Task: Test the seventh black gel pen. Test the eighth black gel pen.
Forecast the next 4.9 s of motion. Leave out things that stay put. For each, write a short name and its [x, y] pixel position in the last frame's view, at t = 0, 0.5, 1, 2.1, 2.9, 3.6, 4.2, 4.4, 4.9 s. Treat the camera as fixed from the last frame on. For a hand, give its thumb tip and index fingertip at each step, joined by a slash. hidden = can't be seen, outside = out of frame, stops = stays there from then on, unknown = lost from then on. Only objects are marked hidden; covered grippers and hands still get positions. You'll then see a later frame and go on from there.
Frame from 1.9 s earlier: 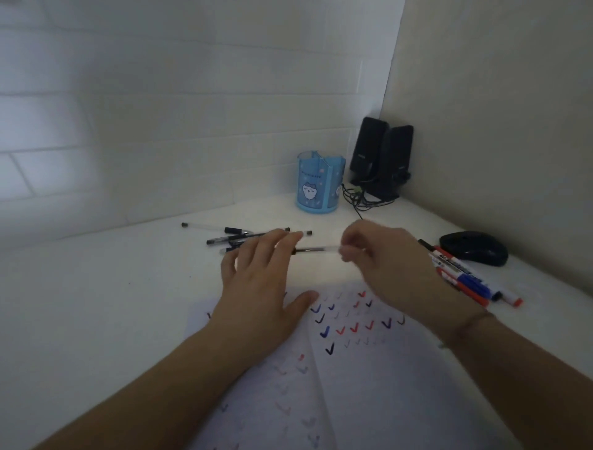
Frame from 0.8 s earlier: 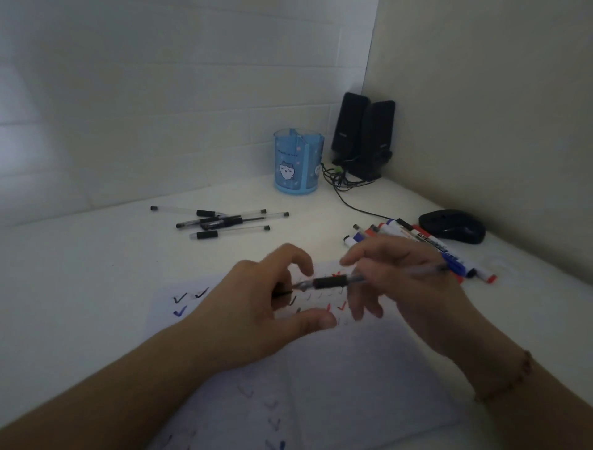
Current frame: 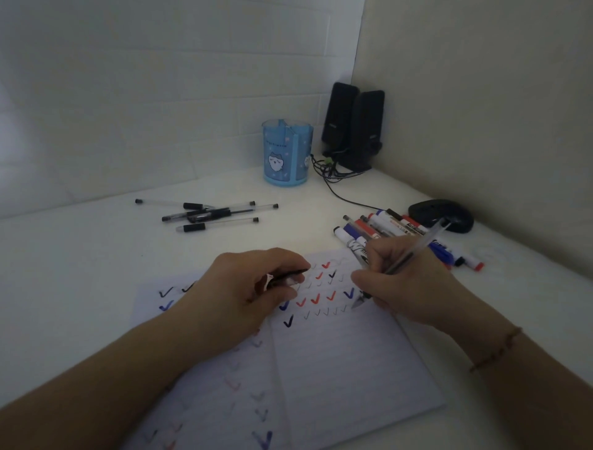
black gel pen: [400, 263] [408, 253] [367, 271] [376, 235] hidden hidden hidden hidden hidden
black gel pen: [219, 225] [219, 225] [219, 225] [219, 225] [210, 223] [340, 281] [564, 329] outside outside
left hand: [295, 287]/[311, 261] [302, 284]/[299, 266] [304, 282]/[307, 269] [284, 264]/[283, 244] [269, 264]/[260, 252] [318, 305]/[308, 303] [305, 317]/[306, 271] [440, 312]/[429, 274] outside
right hand: [351, 272]/[374, 282] [359, 257]/[357, 260] [343, 278]/[339, 269] [380, 244]/[394, 242] [244, 218]/[247, 216] [309, 288]/[318, 285] [505, 289]/[478, 306] outside outside

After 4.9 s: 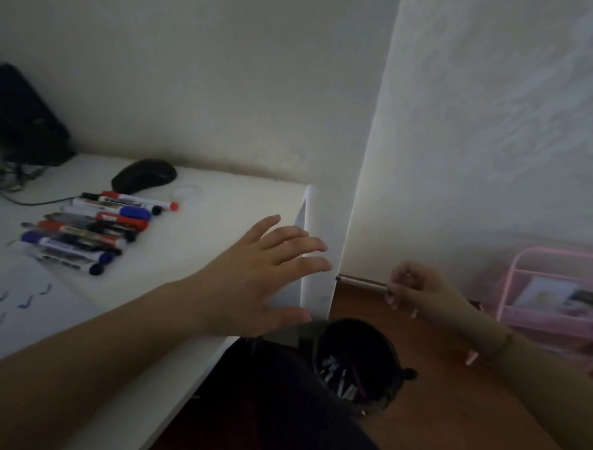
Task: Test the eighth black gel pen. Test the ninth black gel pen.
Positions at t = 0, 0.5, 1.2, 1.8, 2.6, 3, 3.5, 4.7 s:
black gel pen: outside outside outside outside outside [58, 254] [69, 248] outside
left hand: [313, 310]/[327, 264] [311, 298]/[317, 249] outside outside outside outside outside outside
right hand: [389, 286]/[394, 284] [351, 258]/[349, 256] outside outside outside [56, 271]/[47, 277] [69, 261]/[63, 269] outside

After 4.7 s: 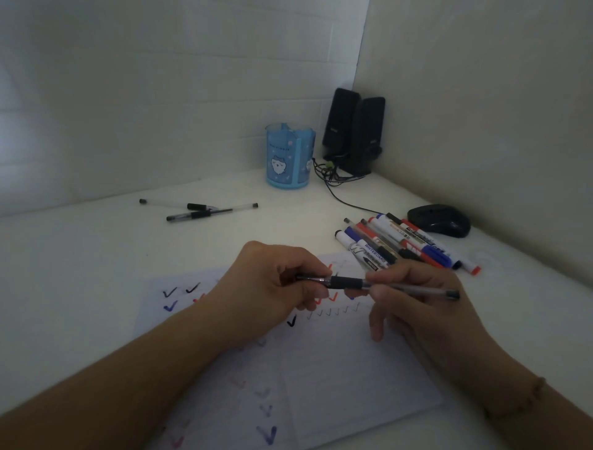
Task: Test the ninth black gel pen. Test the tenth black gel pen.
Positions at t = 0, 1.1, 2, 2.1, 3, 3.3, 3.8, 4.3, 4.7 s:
black gel pen: [378, 287] [392, 240] hidden hidden hidden hidden hidden hidden hidden
black gel pen: [213, 212] [213, 209] [373, 281] [382, 303] [421, 279] [371, 277] [343, 303] [369, 274] [365, 270]
left hand: [324, 285]/[332, 274] [219, 229]/[197, 209] [330, 267]/[328, 270] [341, 283]/[340, 284] [281, 240]/[297, 240] [289, 261]/[296, 252] [285, 257]/[294, 251] [302, 269]/[305, 253] [309, 265]/[311, 253]
right hand: [373, 286]/[364, 283] [395, 247]/[404, 250] [376, 255]/[374, 236] [373, 268]/[361, 262] [387, 275]/[366, 249] [320, 299]/[328, 300] [307, 316]/[316, 315] [343, 281]/[333, 274] [359, 270]/[347, 262]

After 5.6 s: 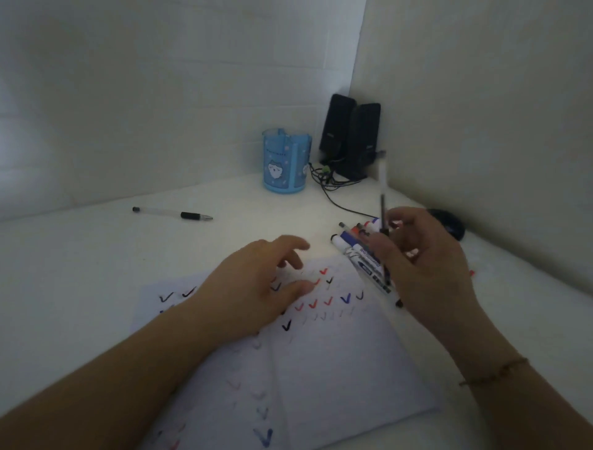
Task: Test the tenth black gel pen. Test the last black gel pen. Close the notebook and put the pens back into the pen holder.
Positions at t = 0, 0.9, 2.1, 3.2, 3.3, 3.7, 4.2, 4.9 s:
capless black gel pen: [172, 213] [172, 213] [364, 304] [499, 275] outside outside hidden hidden
blue and white notebook: [273, 353] [273, 353] [273, 353] [273, 353] [273, 353] [273, 353] [273, 353] [250, 325]
left hand: [318, 283]/[317, 239] [227, 242]/[216, 255] [303, 295]/[283, 265] [329, 294]/[319, 270] [399, 292]/[389, 278] outside outside [235, 249]/[221, 255]
right hand: [375, 231]/[380, 224] [218, 216]/[222, 202] [315, 321]/[328, 324] [474, 295]/[499, 295] [579, 325]/outside outside outside [344, 384]/[336, 330]

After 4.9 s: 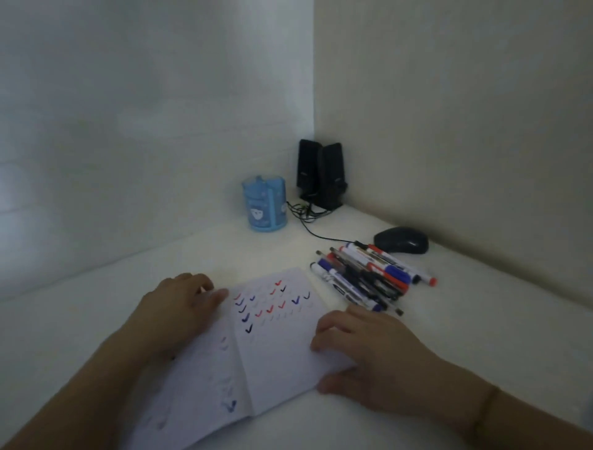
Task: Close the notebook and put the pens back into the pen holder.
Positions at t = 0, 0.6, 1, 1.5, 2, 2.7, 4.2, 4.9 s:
blue and white notebook: [239, 353] [242, 314] [245, 316] [187, 258] stops
blue pen holder: [265, 204] [265, 204] [265, 204] [265, 204] [261, 205] [254, 287] [264, 298] [274, 297]
left hand: [223, 289]/[213, 296] [218, 264]/[218, 251] [264, 359]/[257, 286] [193, 286]/[202, 268] [213, 294]/[224, 271] [210, 268]/[219, 281] [255, 274]/[262, 245] [283, 277]/[275, 261]
right hand: [313, 389]/[308, 347] [287, 371]/[288, 278] [269, 360]/[271, 333] [217, 281]/[212, 272] [259, 204]/[266, 197] [265, 311]/[260, 258] [340, 229]/[326, 207] [392, 260]/[393, 259]

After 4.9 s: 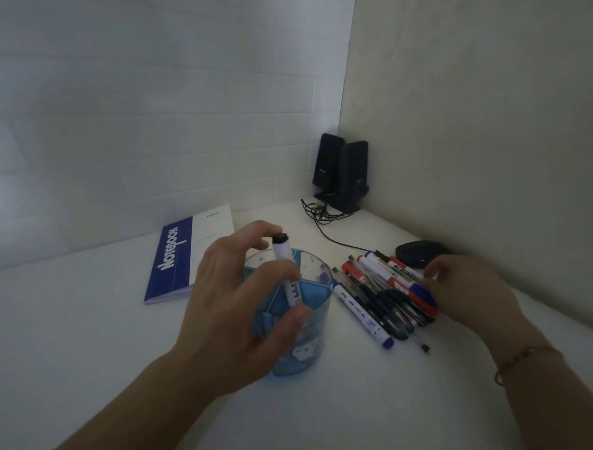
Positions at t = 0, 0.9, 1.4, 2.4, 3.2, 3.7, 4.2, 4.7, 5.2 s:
blue pen holder: [295, 315] [286, 317] [281, 317] [292, 316] [285, 316] stops
white marker with black cap: [408, 272] [383, 198] [314, 277] [280, 227] stops
red and white marker: [403, 289] [403, 289] [403, 289] [403, 289] [390, 293] [399, 228] [317, 296] stops
slim white marker with red cap: [408, 267] [408, 267] [408, 267] [408, 267] [408, 267] [408, 267] [408, 267] [438, 221] [297, 263]
left hand: [309, 292]/[298, 269] [308, 315]/[272, 234] [302, 308]/[279, 237] [291, 289]/[271, 230] [287, 302]/[279, 247] [284, 299]/[284, 243] [299, 306]/[277, 232] [314, 308]/[291, 232] [316, 313]/[293, 235]
right hand: [421, 278]/[422, 277] [352, 245]/[374, 196] [300, 285]/[301, 254] [384, 288]/[393, 291] [398, 303]/[412, 313] [456, 214]/[491, 189] [402, 245]/[398, 224] [435, 235]/[436, 234] [318, 279]/[312, 220]

